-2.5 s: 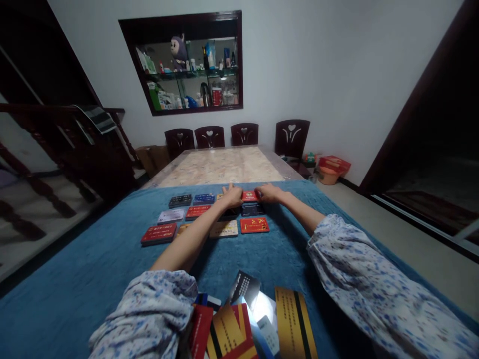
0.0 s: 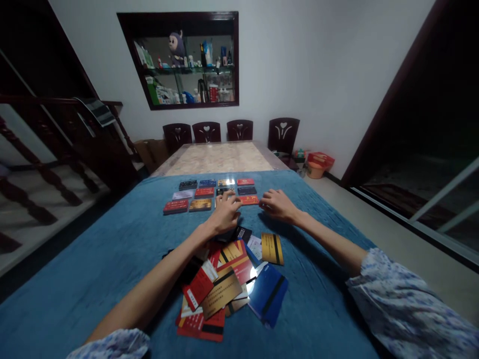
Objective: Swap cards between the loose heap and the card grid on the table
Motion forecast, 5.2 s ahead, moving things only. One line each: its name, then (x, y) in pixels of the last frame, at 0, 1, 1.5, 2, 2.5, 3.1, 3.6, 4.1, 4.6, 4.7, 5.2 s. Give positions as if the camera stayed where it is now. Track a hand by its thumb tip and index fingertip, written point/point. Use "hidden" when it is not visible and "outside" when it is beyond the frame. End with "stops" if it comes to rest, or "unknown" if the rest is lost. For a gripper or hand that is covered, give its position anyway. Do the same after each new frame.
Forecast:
gold card with black stripe: (272, 249) (277, 255) (275, 240) (271, 239) (270, 235) (269, 232) (267, 224) (264, 223) stops
left hand: (237, 214)/(245, 207) (288, 271)/(271, 248) (275, 251)/(270, 243) (277, 249)/(266, 242) (271, 245)/(261, 243) (261, 236)/(262, 239) (250, 228)/(260, 223) (249, 230)/(256, 223) (249, 230)/(257, 218) (250, 231)/(257, 217) (247, 228)/(254, 215)
right hand: (262, 206)/(261, 207) (280, 236)/(264, 236) (284, 234)/(266, 230) (278, 235)/(264, 229) (279, 237)/(268, 229) (279, 229)/(273, 230) (281, 222)/(273, 218) (277, 228)/(270, 218) (276, 228)/(267, 213) stops

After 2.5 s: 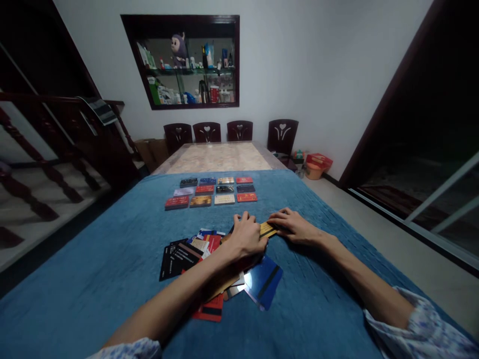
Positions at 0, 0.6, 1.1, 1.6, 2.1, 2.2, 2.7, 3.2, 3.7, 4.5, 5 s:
gold card with black stripe: (267, 229) (266, 227) (264, 219) (262, 219) (260, 218) (261, 217) (259, 216) (255, 215) (236, 212) (205, 204) (200, 199)
left hand: (267, 238)/(259, 237) (258, 230)/(259, 233) (248, 222)/(257, 218) (247, 224)/(254, 218) (247, 225)/(255, 214) (248, 225)/(255, 213) (245, 223)/(252, 211) (240, 222)/(246, 212) (222, 221)/(230, 209) (192, 214)/(201, 203) (189, 208)/(196, 199)
right hand: (276, 231)/(265, 224) (276, 224)/(270, 225) (277, 217)/(270, 214) (274, 223)/(268, 214) (272, 223)/(265, 209) (272, 223)/(265, 208) (269, 223)/(265, 208) (264, 222)/(260, 208) (245, 219)/(241, 205) (214, 212)/(213, 202) (208, 207)/(209, 200)

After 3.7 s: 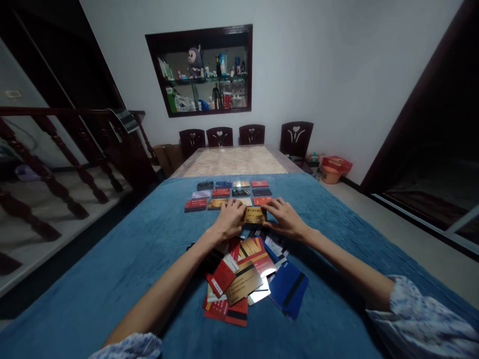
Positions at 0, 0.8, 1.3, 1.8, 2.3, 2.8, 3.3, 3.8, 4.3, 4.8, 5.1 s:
gold card with black stripe: (254, 214) (223, 206) (218, 202) stops
black card with white lettering: (205, 256) (205, 256) (205, 256) (205, 256) (205, 256) (205, 256) (205, 256) (205, 256) (202, 260) (202, 249) (209, 245)
left hand: (240, 223)/(248, 212) (211, 215)/(219, 205) (207, 209)/(213, 201) (208, 210)/(214, 204) (209, 210)/(215, 203) (207, 210)/(214, 205) (202, 220)/(210, 209) (197, 242)/(206, 233) (199, 267)/(210, 252) (206, 253)/(211, 245) (208, 249)/(211, 244)
right hand: (264, 222)/(259, 208) (232, 214)/(230, 204) (225, 209)/(226, 202) (226, 209)/(226, 204) (226, 209)/(227, 206) (227, 209)/(226, 206) (232, 209)/(228, 205) (224, 229)/(222, 227) (213, 264)/(215, 253) (214, 260)/(213, 244) (219, 251)/(216, 239)

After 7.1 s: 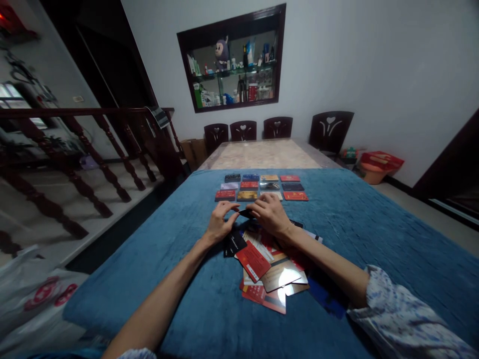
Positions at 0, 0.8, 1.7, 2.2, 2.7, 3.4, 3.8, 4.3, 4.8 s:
black card with white lettering: (245, 212) (239, 214) (238, 212) (237, 212) (238, 211) (233, 191) (233, 182) (233, 177) (233, 177)
left hand: (237, 214)/(241, 208) (227, 217)/(232, 208) (227, 220)/(232, 208) (228, 221)/(231, 204) (228, 219)/(232, 205) (225, 197)/(229, 188) (226, 188)/(228, 181) (225, 182)/(228, 177) (226, 182)/(229, 180)
right hand: (250, 210)/(245, 208) (252, 212)/(246, 210) (253, 218)/(243, 205) (251, 218)/(243, 204) (248, 217)/(243, 203) (240, 196)/(240, 189) (240, 187)/(239, 182) (239, 181)/(238, 177) (238, 181)/(238, 177)

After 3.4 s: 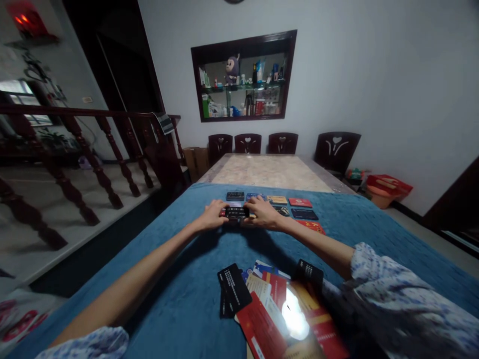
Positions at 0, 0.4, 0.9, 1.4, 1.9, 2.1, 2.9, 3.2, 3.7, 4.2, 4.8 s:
black card with white lettering: (236, 213) (237, 201) (236, 195) stops
left hand: (226, 220)/(231, 208) (228, 208)/(231, 200) (227, 200)/(231, 194) (228, 199)/(231, 197) (228, 200)/(232, 197) (228, 200)/(232, 196) (226, 195)/(229, 194) (226, 202)/(228, 204) (225, 222)/(230, 225) (227, 244)/(237, 246) (260, 292)/(263, 278)
right hand: (245, 222)/(244, 211) (244, 209)/(243, 202) (243, 201)/(243, 195) (242, 199)/(242, 195) (242, 200)/(241, 195) (242, 200)/(241, 194) (244, 196)/(243, 195) (245, 203)/(245, 203) (250, 219)/(250, 222) (253, 243)/(253, 245) (271, 268)/(271, 269)

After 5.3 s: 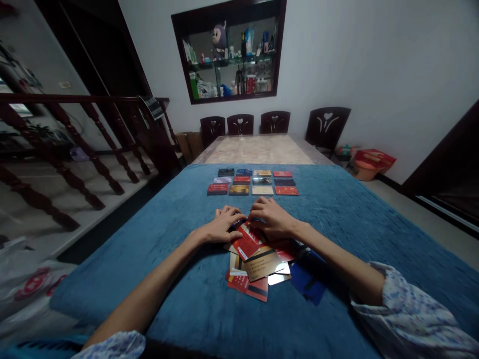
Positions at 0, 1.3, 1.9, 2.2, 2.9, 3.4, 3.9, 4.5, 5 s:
red card with emblem and white strip: (246, 245) (247, 224) (249, 222) (248, 219) (246, 209) (246, 208) (248, 206) (250, 202) (251, 204)
left hand: (244, 237)/(249, 222) (239, 225)/(243, 221) (241, 225)/(244, 225) (238, 217)/(240, 222) (233, 212)/(241, 208) (233, 212)/(242, 205) (235, 211)/(241, 202) (239, 212)/(242, 195) (241, 213)/(245, 199)
right hand: (250, 225)/(249, 223) (256, 231)/(256, 223) (258, 227)/(255, 220) (258, 218)/(254, 217) (261, 209)/(252, 205) (262, 211)/(254, 205) (262, 214)/(252, 201) (262, 209)/(255, 195) (263, 211)/(256, 196)

